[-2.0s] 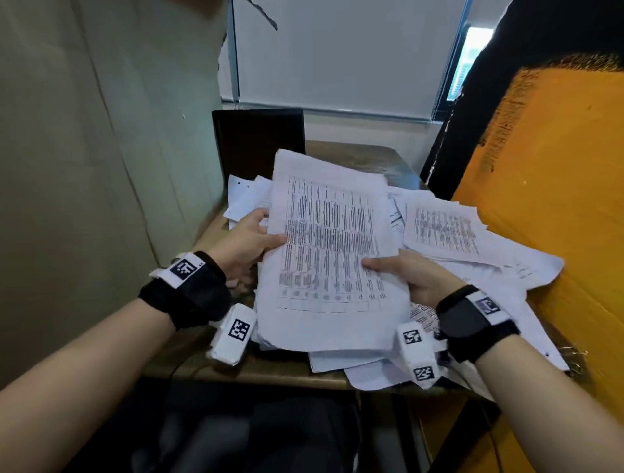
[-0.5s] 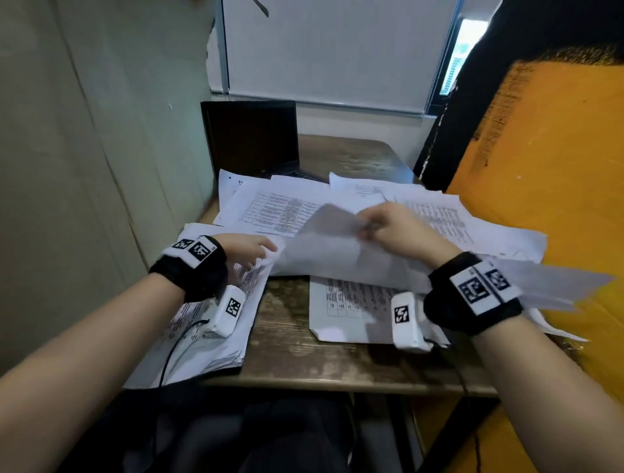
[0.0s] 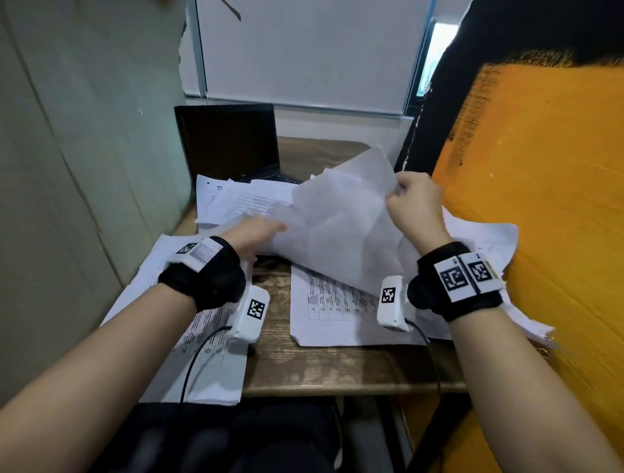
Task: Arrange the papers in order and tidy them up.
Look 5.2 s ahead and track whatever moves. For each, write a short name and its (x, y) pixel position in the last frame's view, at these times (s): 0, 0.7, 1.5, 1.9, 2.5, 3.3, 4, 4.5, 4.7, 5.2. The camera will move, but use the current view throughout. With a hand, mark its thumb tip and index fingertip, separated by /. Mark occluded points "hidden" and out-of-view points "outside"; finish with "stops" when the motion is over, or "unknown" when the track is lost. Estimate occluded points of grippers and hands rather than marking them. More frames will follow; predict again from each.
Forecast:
loose bunch of printed sheets: (346, 224) (348, 286) (360, 271) stops
gathered stack of printed papers: (418, 220) (418, 220) (424, 218) (357, 214) (348, 221) (321, 208) (338, 175) (309, 199) (317, 194) (346, 218)
left hand: (284, 223)/(278, 229) (289, 226)/(286, 230) (321, 170)/(329, 165) (314, 216)/(313, 223) (293, 234)/(298, 235) (298, 222)/(297, 212) (317, 216)/(315, 204) (288, 217)/(286, 207) (290, 214)/(289, 211) (317, 236)/(319, 238)
right hand: (404, 195)/(396, 202) (344, 209)/(344, 207) (421, 238)/(419, 241) (337, 243)/(333, 240) (376, 229)/(375, 228) (362, 218)/(374, 211) (347, 211)/(348, 200) (455, 250)/(480, 263) (465, 258)/(484, 255) (452, 266)/(475, 269)

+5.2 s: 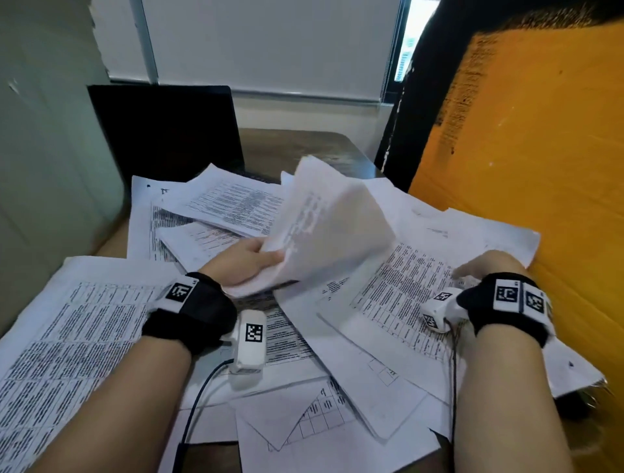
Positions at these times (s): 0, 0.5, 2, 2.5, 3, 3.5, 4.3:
gathered stack of printed papers: (322, 226) (331, 244) (297, 187) (307, 176) (283, 242) (283, 249) (299, 248)
printed sheet with table: hidden hidden hidden hidden (385, 222) (396, 167) (302, 240)
left hand: (285, 253)/(288, 254) (284, 251)/(281, 257) (227, 165)/(212, 153) (249, 192)/(244, 185) (232, 242)/(242, 243) (249, 253)/(243, 254) (238, 267)/(252, 257)
right hand: (455, 277)/(481, 279) (449, 231)/(476, 236) (334, 213)/(344, 187) (324, 214)/(326, 228) (344, 244)/(351, 258) (404, 235)/(411, 234) (354, 254)/(348, 255)

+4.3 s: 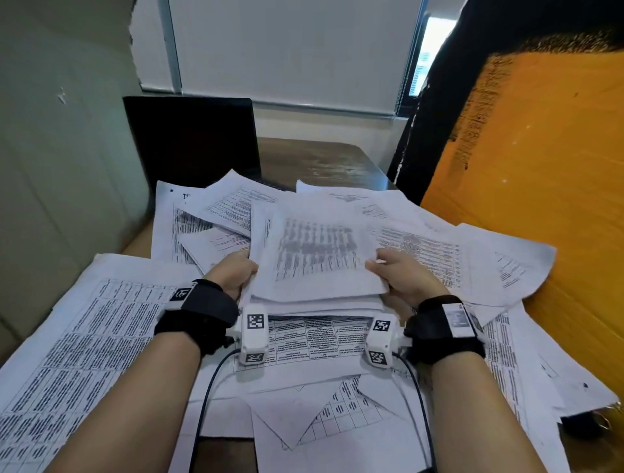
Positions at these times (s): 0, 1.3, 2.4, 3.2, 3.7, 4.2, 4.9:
gathered stack of printed papers: (314, 256) (284, 215) (320, 173) (329, 163) (270, 198) (292, 224) (300, 247)
printed sheet with table: (429, 256) (466, 156) hidden hidden hidden hidden hidden
printed sheet with table: hidden hidden (446, 261) (446, 261) (446, 261) (450, 211) (305, 241)
left hand: (254, 272)/(268, 263) (255, 239)/(255, 241) (266, 199)/(257, 181) (253, 188)/(259, 191) (246, 226)/(242, 224) (269, 243)/(272, 240) (259, 259)/(260, 267)
right hand: (367, 264)/(361, 264) (479, 237)/(479, 235) (357, 223)/(364, 210) (349, 212)/(346, 221) (398, 240)/(405, 239) (466, 216)/(490, 201) (354, 264)/(344, 267)

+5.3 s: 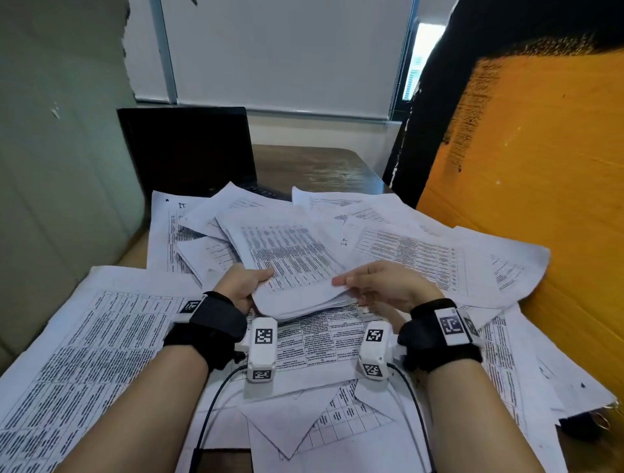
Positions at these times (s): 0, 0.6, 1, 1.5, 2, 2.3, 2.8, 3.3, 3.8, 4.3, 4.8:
gathered stack of printed papers: (290, 257) (296, 257) (297, 259) (313, 277) (313, 264) (290, 223) (313, 267) (307, 268) (295, 234) (297, 202) (304, 260)
printed sheet marked IT: (414, 256) (408, 248) (461, 221) (323, 284) hidden hidden hidden hidden hidden hidden hidden
printed sheet with table: hidden hidden hidden (472, 271) (472, 271) (461, 270) (469, 214) (307, 254) hidden hidden hidden
printed sheet with table: (317, 341) (317, 341) (317, 341) (317, 341) (317, 341) (317, 341) (317, 341) (317, 341) (316, 324) (365, 246) hidden
left hand: (273, 274)/(269, 278) (261, 281)/(256, 261) (267, 282)/(263, 258) (271, 257)/(275, 264) (272, 263)/(271, 258) (256, 239)/(264, 233) (272, 283)/(283, 272) (267, 252)/(279, 265) (265, 252)/(269, 249) (269, 242)/(262, 235) (271, 271)/(271, 264)
right hand: (346, 279)/(334, 281) (394, 248)/(397, 257) (475, 223)/(468, 210) (371, 261)/(366, 260) (354, 270)/(352, 269) (385, 289)/(422, 262) (455, 243)/(451, 241) (318, 291)/(305, 290) (362, 287)/(379, 290) (393, 251)/(391, 245) (366, 267)/(355, 270)

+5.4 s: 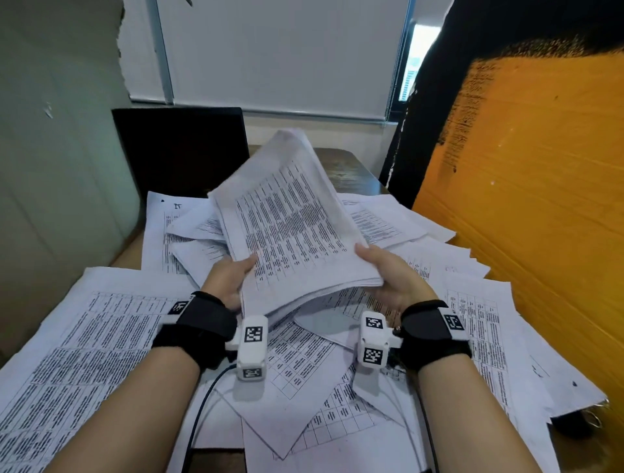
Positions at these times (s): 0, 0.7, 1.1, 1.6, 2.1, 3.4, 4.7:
gathered stack of printed papers: (291, 224) (217, 224) (274, 222) (294, 262) (298, 259) (333, 211) (124, 402)
printed sheet with table: (380, 226) (383, 231) (378, 243) (335, 188) hidden hidden hidden
left hand: (257, 257)/(249, 260) (234, 242)/(248, 245) (248, 247)/(247, 239) (246, 256)/(252, 264) (258, 271)/(254, 267) (265, 153)/(264, 152) (192, 154)/(201, 150)
right hand: (353, 249)/(344, 249) (410, 239)/(397, 249) (377, 270)/(379, 269) (368, 253)/(363, 252) (342, 281)/(340, 277) (404, 135)/(383, 157) (152, 357)/(161, 353)

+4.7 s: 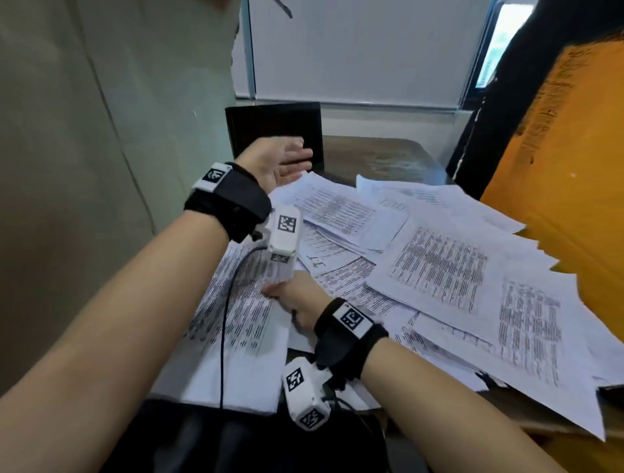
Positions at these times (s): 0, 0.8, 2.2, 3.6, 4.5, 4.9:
gathered stack of printed papers: (239, 322) (199, 300) stops
small stack of printed papers: (339, 211) (327, 203) (310, 202) (337, 227) (348, 235) (342, 227)
left hand: (300, 145)/(307, 142) (298, 221)/(302, 227) (293, 221)/(299, 224) (303, 239)/(295, 212) (309, 240)/(317, 230) (310, 241)/(314, 224)
right hand: (261, 291)/(265, 290) (358, 243)/(357, 236) (362, 265)/(367, 234) (417, 272)/(450, 260) (383, 227)/(401, 224) (399, 243)/(411, 236)

